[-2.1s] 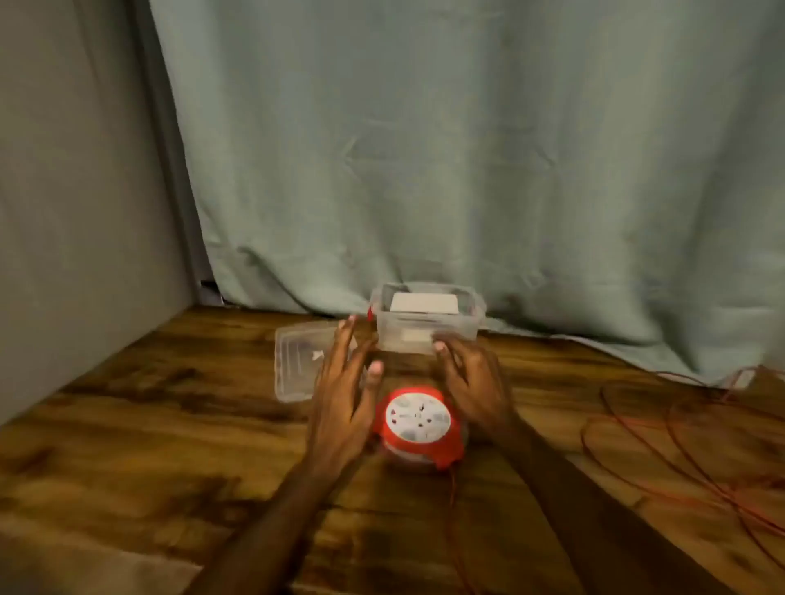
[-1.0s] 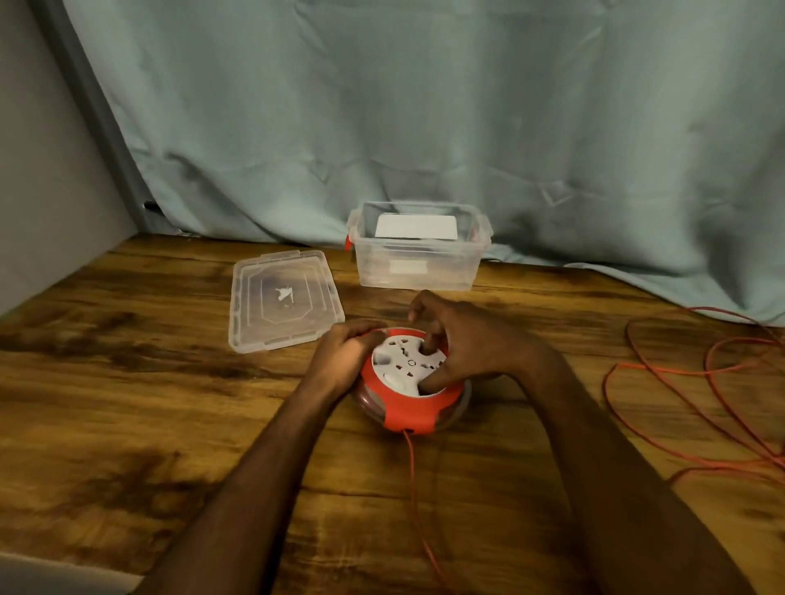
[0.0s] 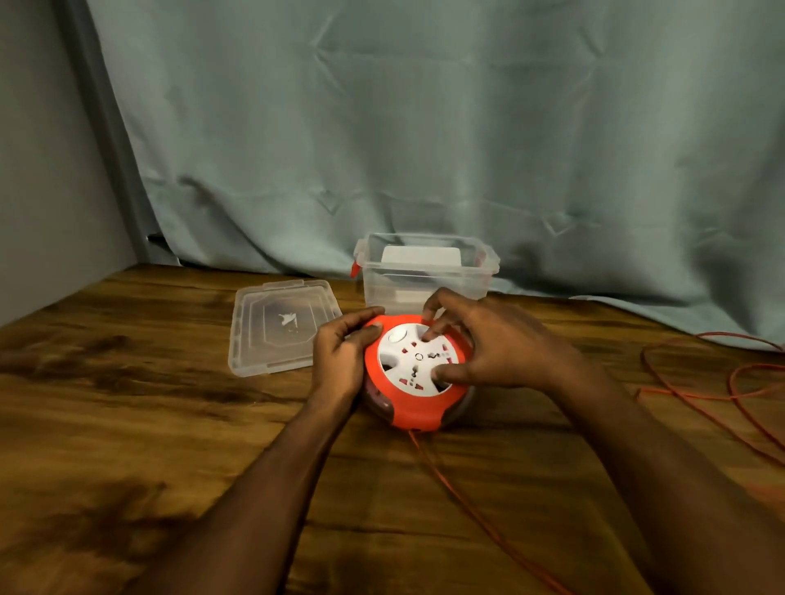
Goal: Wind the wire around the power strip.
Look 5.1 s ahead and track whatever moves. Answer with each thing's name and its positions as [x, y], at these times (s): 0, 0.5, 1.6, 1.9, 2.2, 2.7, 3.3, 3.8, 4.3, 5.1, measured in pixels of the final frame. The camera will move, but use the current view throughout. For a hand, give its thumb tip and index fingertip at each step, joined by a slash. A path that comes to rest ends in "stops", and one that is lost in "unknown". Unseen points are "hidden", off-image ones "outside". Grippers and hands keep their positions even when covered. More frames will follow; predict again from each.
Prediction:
round orange and white power strip reel with cord: [417, 369] [420, 378] [426, 381] stops
left hand: [376, 327]/[382, 311] [379, 332]/[384, 314] [384, 338]/[391, 324] stops
right hand: [431, 379]/[421, 317] [400, 383]/[447, 377] [401, 383]/[455, 371] [445, 371]/[437, 336] [451, 396]/[426, 310] [405, 389]/[436, 358] [448, 386]/[418, 329] [421, 405]/[436, 360] [442, 382]/[418, 339] [402, 380]/[431, 368]

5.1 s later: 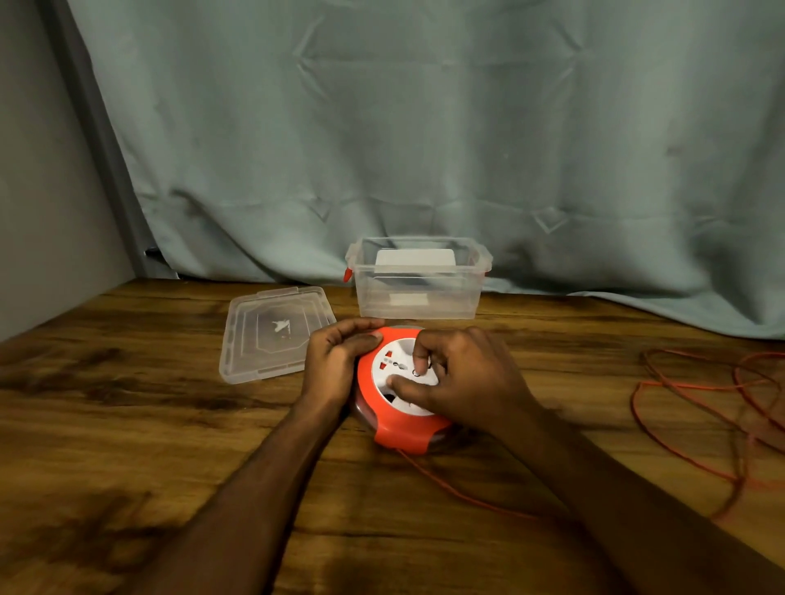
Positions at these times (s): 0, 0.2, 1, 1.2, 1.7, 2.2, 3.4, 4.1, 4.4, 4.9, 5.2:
round orange and white power strip reel with cord: [412, 384] [412, 385] [412, 383] [412, 382] [411, 383] [412, 383] [414, 387] [427, 389] stops
left hand: [375, 339]/[380, 326] [374, 340]/[379, 328] [374, 340]/[379, 329] [376, 338]/[380, 327] [374, 340]/[379, 328] [373, 340]/[378, 328] [379, 342]/[386, 328] [390, 340]/[400, 313] [389, 342]/[404, 325] stops
right hand: [389, 379]/[420, 366] [424, 365]/[404, 313] [422, 400]/[410, 312] [412, 399]/[420, 332] [396, 373]/[425, 376] [433, 385]/[400, 330] [430, 384]/[414, 361] [436, 405]/[432, 339] [412, 394]/[461, 381] [450, 395]/[418, 335] [446, 403]/[428, 332]

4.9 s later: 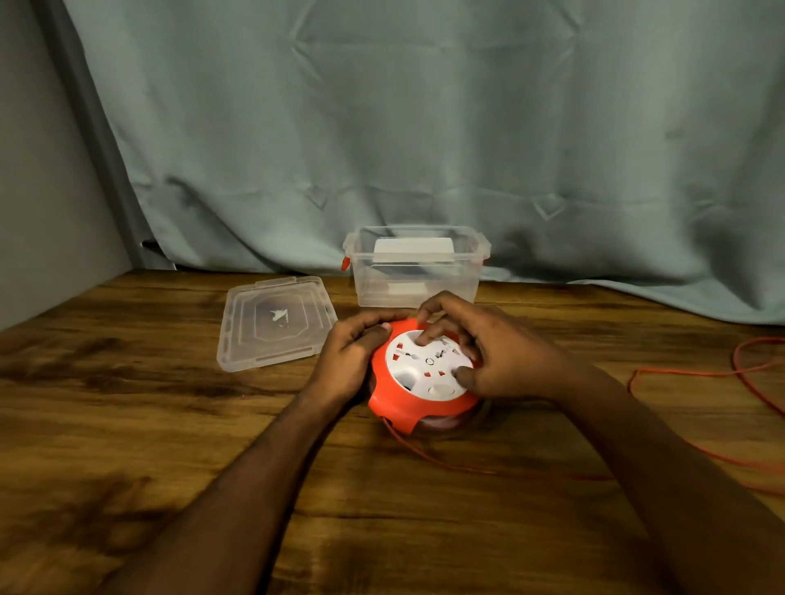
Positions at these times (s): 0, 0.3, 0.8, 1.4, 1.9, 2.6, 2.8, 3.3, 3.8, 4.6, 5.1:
right hand: [450, 380]/[418, 320] [447, 388]/[428, 317] [416, 390]/[466, 363] [457, 373]/[414, 333] [451, 392]/[425, 325] [416, 399]/[451, 368] [414, 399]/[450, 370] [444, 378]/[425, 345] [452, 388]/[438, 333] [416, 396]/[465, 364] [465, 381]/[427, 339]

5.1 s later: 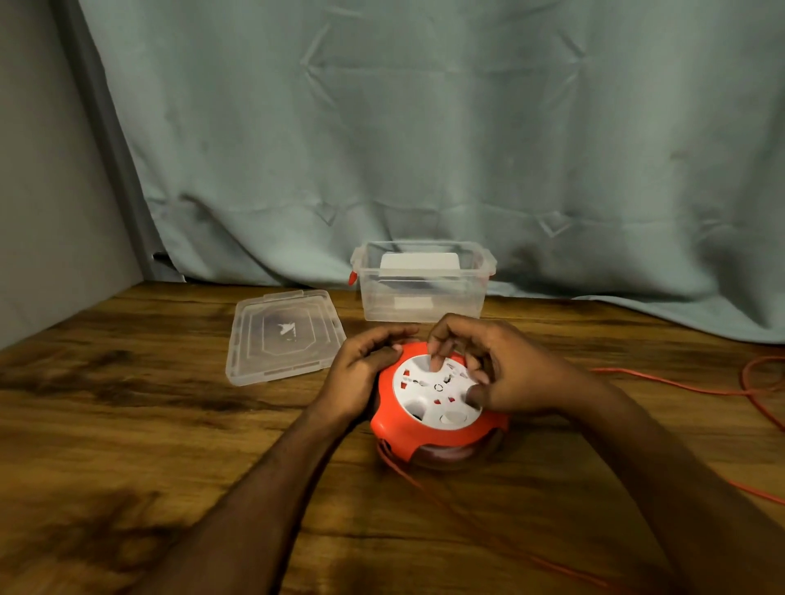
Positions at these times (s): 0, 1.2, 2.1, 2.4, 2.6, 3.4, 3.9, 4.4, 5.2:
left hand: [397, 351]/[412, 330] [395, 354]/[412, 333] [395, 354]/[415, 336] stops
right hand: [470, 398]/[433, 356] [427, 413]/[457, 381] [468, 400]/[436, 336] [464, 424]/[446, 342] [436, 429]/[442, 344] [463, 400]/[426, 371] [460, 419]/[423, 321] [408, 402]/[442, 392] [449, 419]/[420, 327]

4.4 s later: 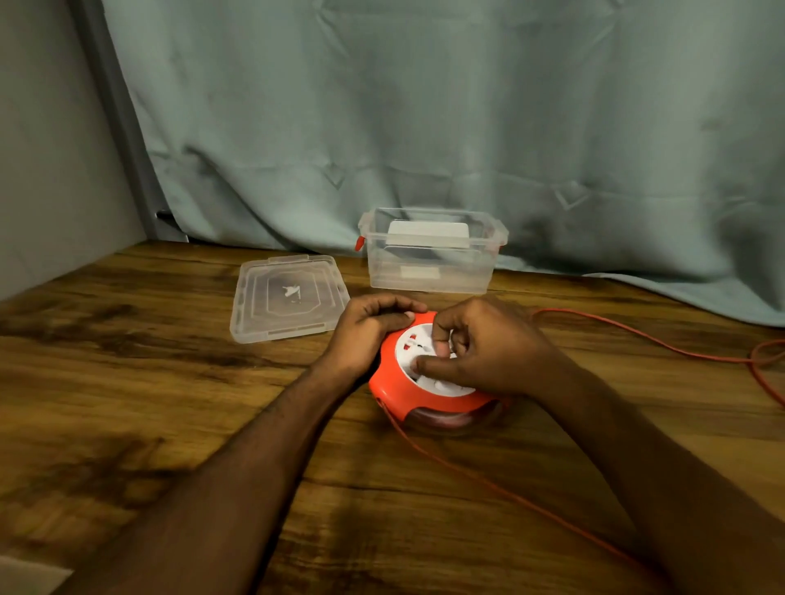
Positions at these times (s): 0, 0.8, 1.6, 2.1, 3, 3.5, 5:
right hand: [413, 364]/[448, 357] [453, 384]/[428, 291] [413, 354]/[464, 360] [464, 374]/[428, 331] [434, 350]/[423, 322] [451, 369]/[429, 300] [440, 382]/[434, 290]

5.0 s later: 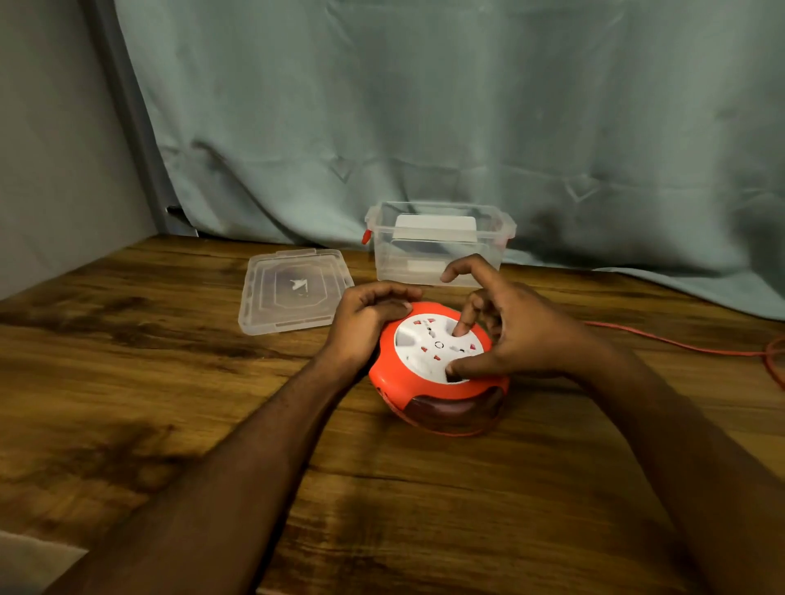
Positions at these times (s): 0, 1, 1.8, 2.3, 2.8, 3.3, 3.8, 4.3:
right hand: [446, 374]/[440, 282] [482, 332]/[464, 308] [437, 378]/[452, 326] [418, 342]/[441, 334] [468, 367]/[438, 280] [418, 350]/[453, 317] [464, 363]/[449, 321] [445, 374]/[476, 335]

